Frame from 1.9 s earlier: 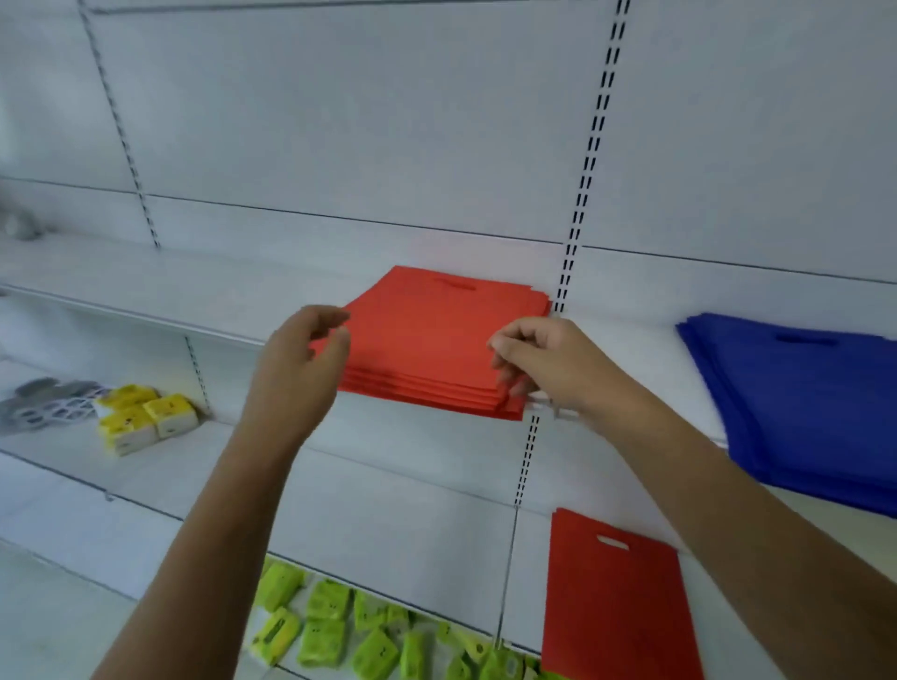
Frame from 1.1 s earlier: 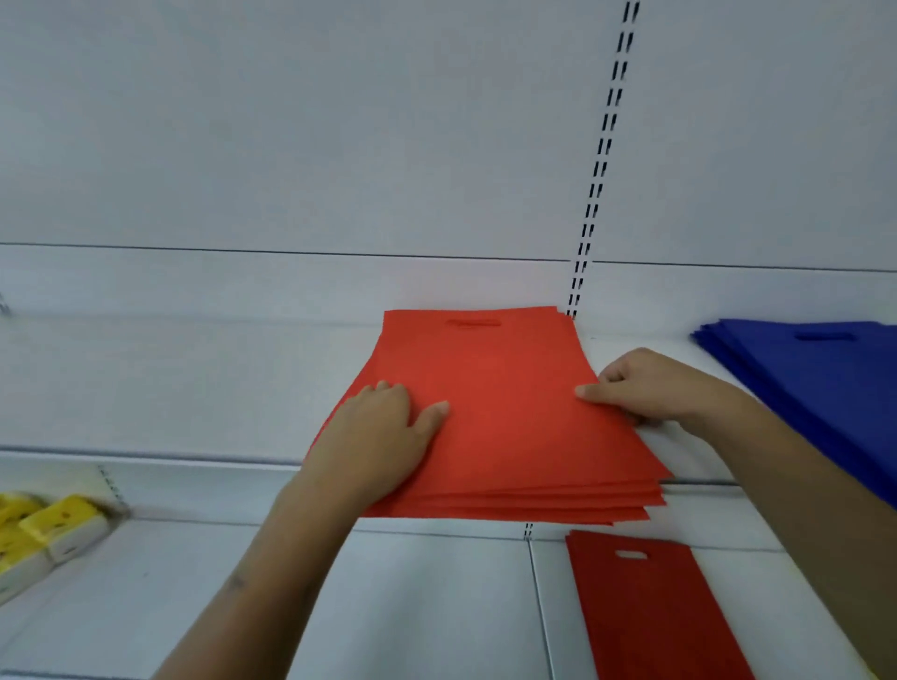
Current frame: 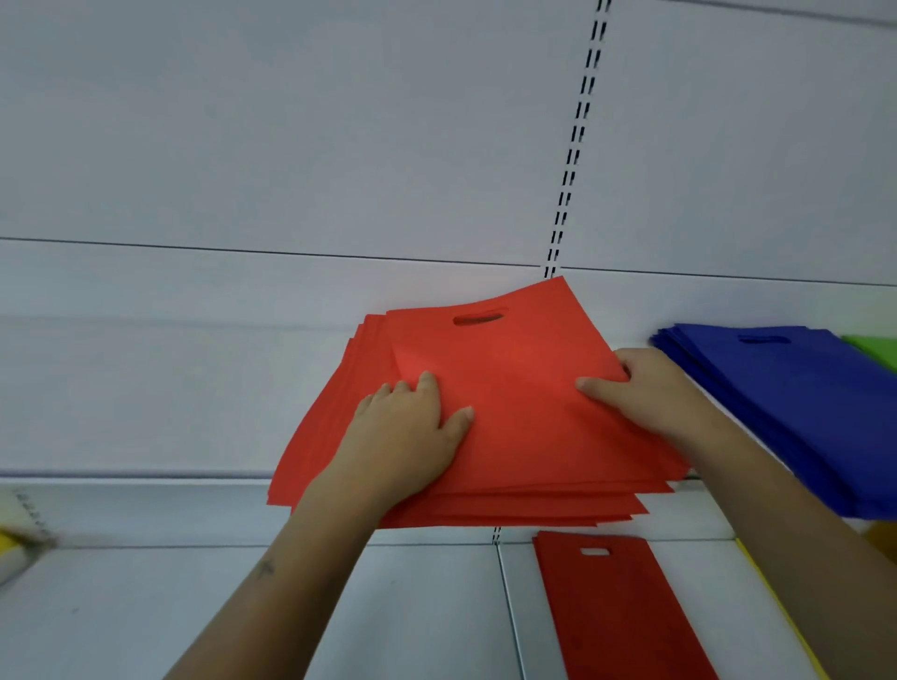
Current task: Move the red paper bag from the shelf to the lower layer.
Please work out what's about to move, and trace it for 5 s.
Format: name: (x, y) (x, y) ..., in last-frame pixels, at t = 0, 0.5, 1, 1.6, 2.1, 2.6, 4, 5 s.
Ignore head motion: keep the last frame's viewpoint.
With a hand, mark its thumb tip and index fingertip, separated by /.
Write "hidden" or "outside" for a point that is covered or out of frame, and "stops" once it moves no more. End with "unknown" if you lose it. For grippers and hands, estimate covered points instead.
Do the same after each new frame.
red bags with cut-out handle: (516, 400) (510, 399) (476, 411) (499, 411) (514, 408) (515, 407) (562, 447) outside
left hand: (469, 407)/(427, 373) (428, 326)/(416, 336) (412, 362)/(388, 333) (455, 381)/(417, 386) (467, 397)/(429, 345) (447, 376)/(406, 348) (485, 401)/(503, 412) outside
right hand: (577, 379)/(583, 382) (575, 382)/(567, 379) (553, 372)/(579, 387) (581, 373)/(626, 387) (594, 374)/(626, 383) (595, 369)/(585, 373) (716, 433)/(702, 405) outside

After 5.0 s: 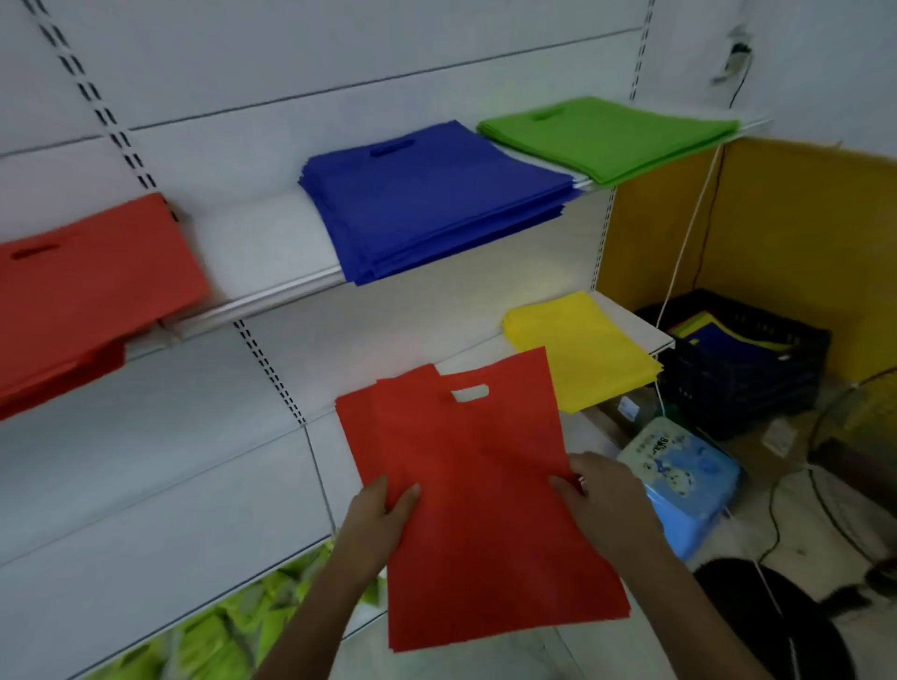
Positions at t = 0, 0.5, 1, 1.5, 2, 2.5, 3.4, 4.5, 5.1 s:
red bags with cut-out handle: (488, 502) (430, 453) (416, 434) (413, 437) (410, 427) (390, 420) stops
red bags with cut-out handle: (77, 294) (77, 294) (77, 294) (77, 294) (77, 294) (77, 294) (182, 301) (150, 312) (123, 293)
left hand: (420, 482)/(414, 489) (380, 490)/(380, 482) (369, 460)/(373, 449) (371, 462)/(369, 459) (357, 460)/(338, 448) (214, 469)/(205, 448) outside outside outside
right hand: (552, 477)/(560, 484) (491, 435)/(499, 434) (465, 405)/(464, 406) (466, 410)/(466, 406) (443, 413)/(439, 403) (250, 429)/(232, 417) (148, 240)/(186, 239) (146, 249)/(163, 255) (114, 217)/(102, 210)

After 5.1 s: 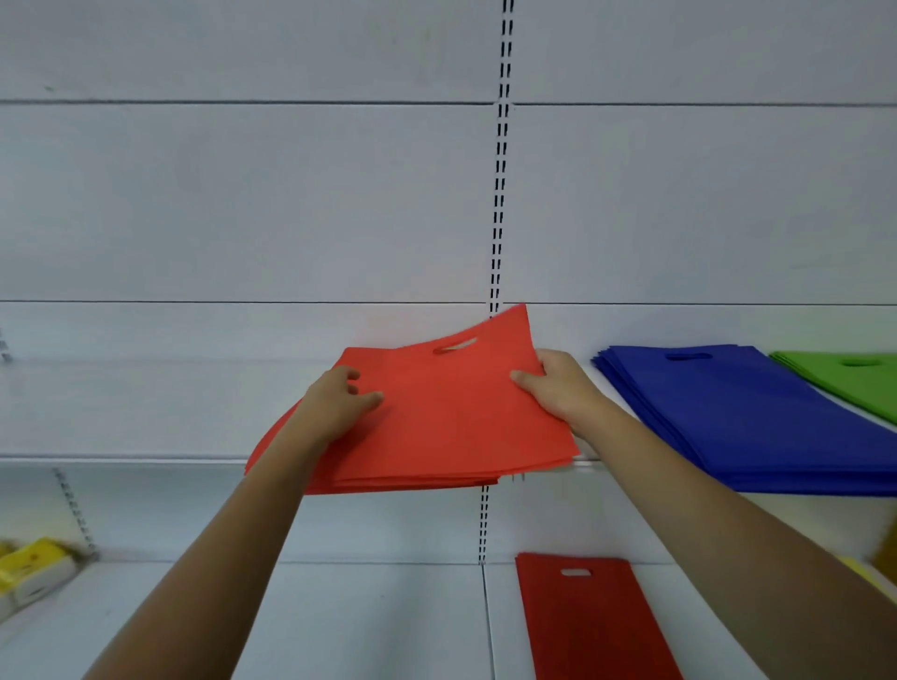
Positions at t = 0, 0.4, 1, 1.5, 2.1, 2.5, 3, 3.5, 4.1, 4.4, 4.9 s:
red bags with cut-out handle: (448, 407) (488, 384) (663, 577) outside (625, 650) (602, 646) (588, 615) stops
red bags with cut-out handle: hidden (340, 400) (340, 400) (340, 400) (340, 400) (340, 400) (340, 400) (340, 400) (393, 420) (425, 421) (450, 435)
left hand: (381, 390)/(355, 372) (413, 364)/(416, 363) (585, 528)/(581, 514) outside (574, 628)/(565, 632) (550, 628)/(536, 622) (566, 649)/(540, 623) (543, 518)/(545, 490) (327, 380)/(322, 376) (386, 403)/(368, 414) (375, 399)/(352, 413)
right hand: (515, 373)/(507, 366) (570, 367)/(563, 350) (810, 575)/(795, 549) outside (679, 635)/(683, 633) (653, 632)/(658, 625) (661, 645)/(649, 614) (660, 510)/(631, 461) (468, 394)/(501, 410) (480, 392)/(504, 400) (488, 391)/(499, 397)

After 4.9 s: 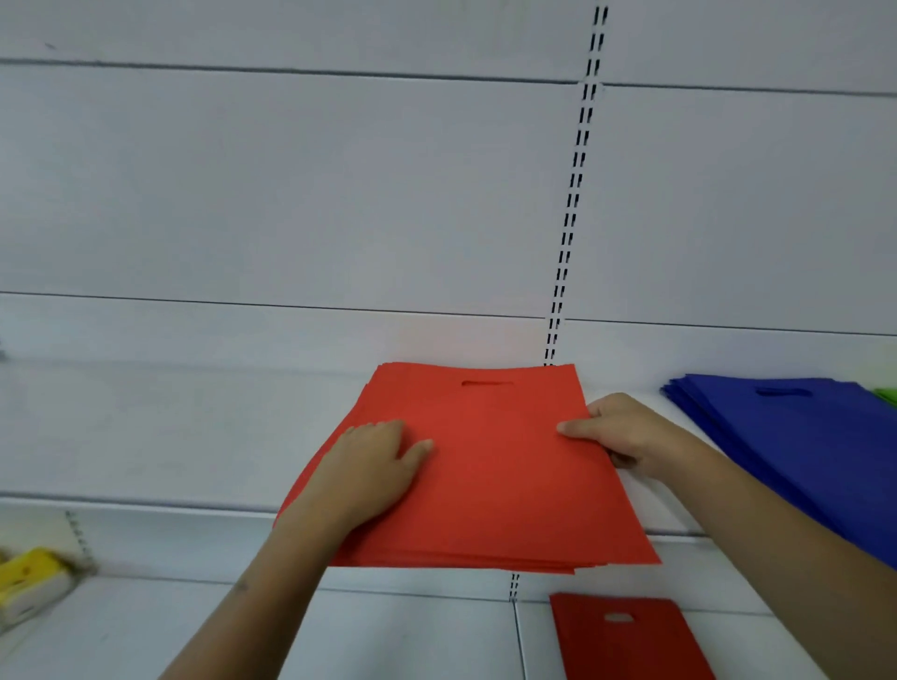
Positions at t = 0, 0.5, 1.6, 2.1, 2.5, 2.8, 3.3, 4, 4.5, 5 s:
red bags with cut-out handle: (491, 463) (496, 461) (617, 473) outside outside outside outside outside stops
red bags with cut-out handle: hidden hidden (398, 435) (398, 435) (398, 435) (398, 435) (398, 435) (398, 435) (398, 435) (448, 454)
left hand: (429, 439)/(399, 453) (426, 434)/(390, 442) (525, 427)/(513, 442) outside outside outside outside outside/(701, 663) (528, 545)/(534, 522) (424, 444)/(385, 472)
right hand: (557, 429)/(570, 437) (565, 425)/(561, 419) (743, 468)/(733, 449) outside outside outside outside outside (663, 553)/(643, 540) (530, 423)/(579, 441)

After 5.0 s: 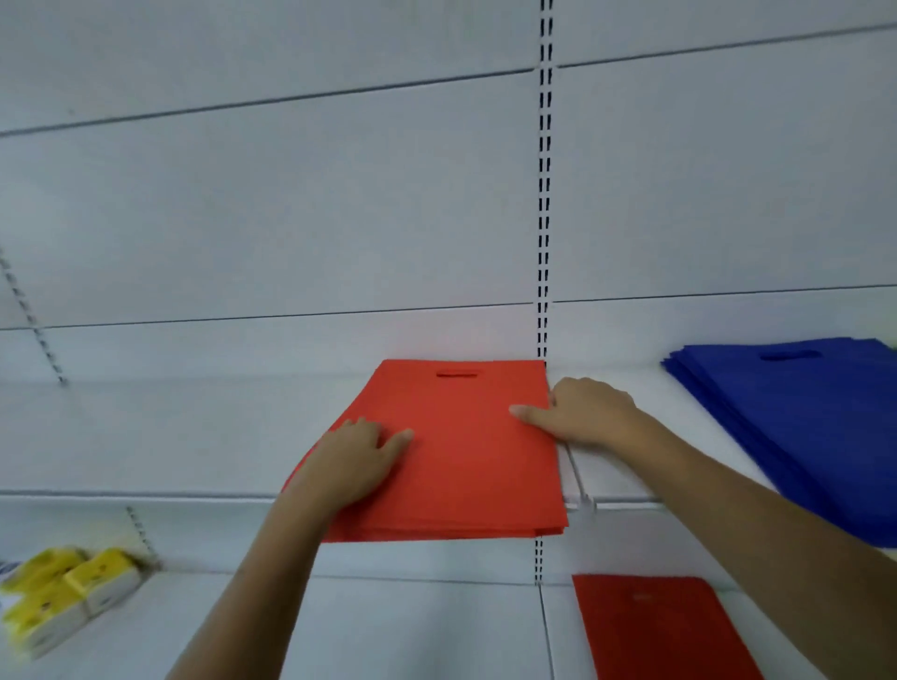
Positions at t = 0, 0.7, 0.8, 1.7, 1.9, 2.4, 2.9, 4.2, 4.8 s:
red bags with cut-out handle: (448, 442) (497, 435) (500, 410) (787, 527) outside outside outside (663, 662) (663, 662)
left hand: (407, 431)/(376, 459) (414, 417)/(393, 405) (415, 406)/(390, 384) (703, 461)/(684, 441) outside/(895, 581) outside outside outside/(624, 658) (334, 424)/(313, 390)
right hand: (510, 405)/(559, 418) (544, 397)/(535, 382) (548, 373)/(546, 357) outside outside outside outside outside (535, 424)/(584, 450)

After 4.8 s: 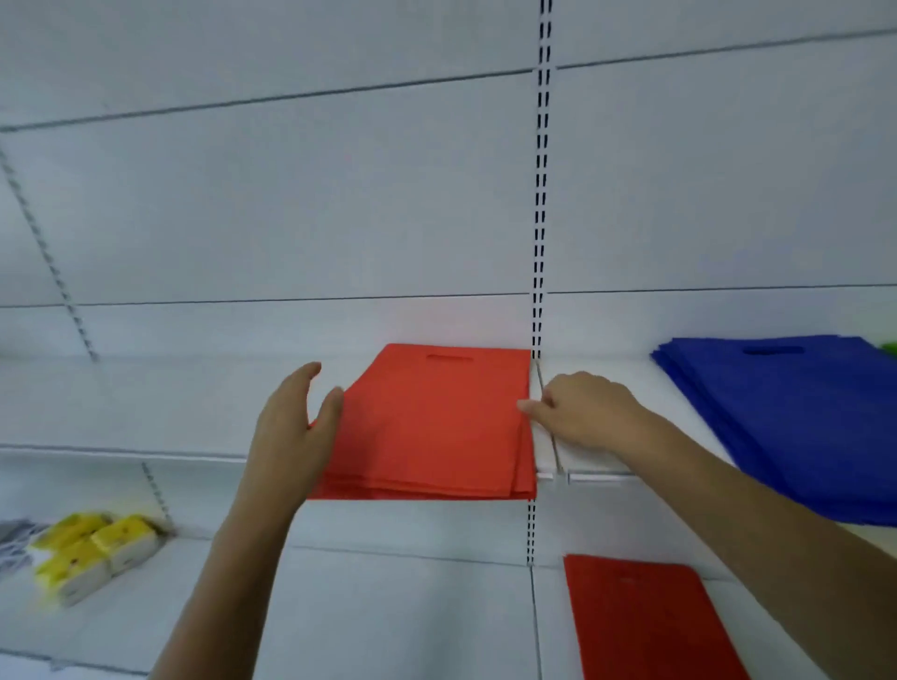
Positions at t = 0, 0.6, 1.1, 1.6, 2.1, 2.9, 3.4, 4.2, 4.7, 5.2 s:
red bags with cut-out handle: (435, 418) (453, 420) (479, 402) (505, 401) (725, 651) outside (652, 660) (639, 638) stops
red bags with cut-out handle: hidden hidden hidden (406, 384) (406, 384) (406, 384) (406, 384) (406, 384) (406, 384) (463, 444)
left hand: (335, 391)/(317, 362) (385, 402)/(363, 420) (378, 376)/(355, 389) (408, 364)/(406, 359) (582, 577)/(591, 584) outside (594, 629)/(582, 630) (576, 638)/(577, 608) (331, 441)/(342, 427) (366, 389)/(365, 397)
right hand: (518, 400)/(561, 425) (503, 383)/(522, 390) (517, 348)/(510, 347) (566, 362)/(559, 349) outside/(875, 598) outside (711, 640)/(715, 635) outside/(723, 645) (521, 448)/(512, 438) (490, 382)/(528, 408)

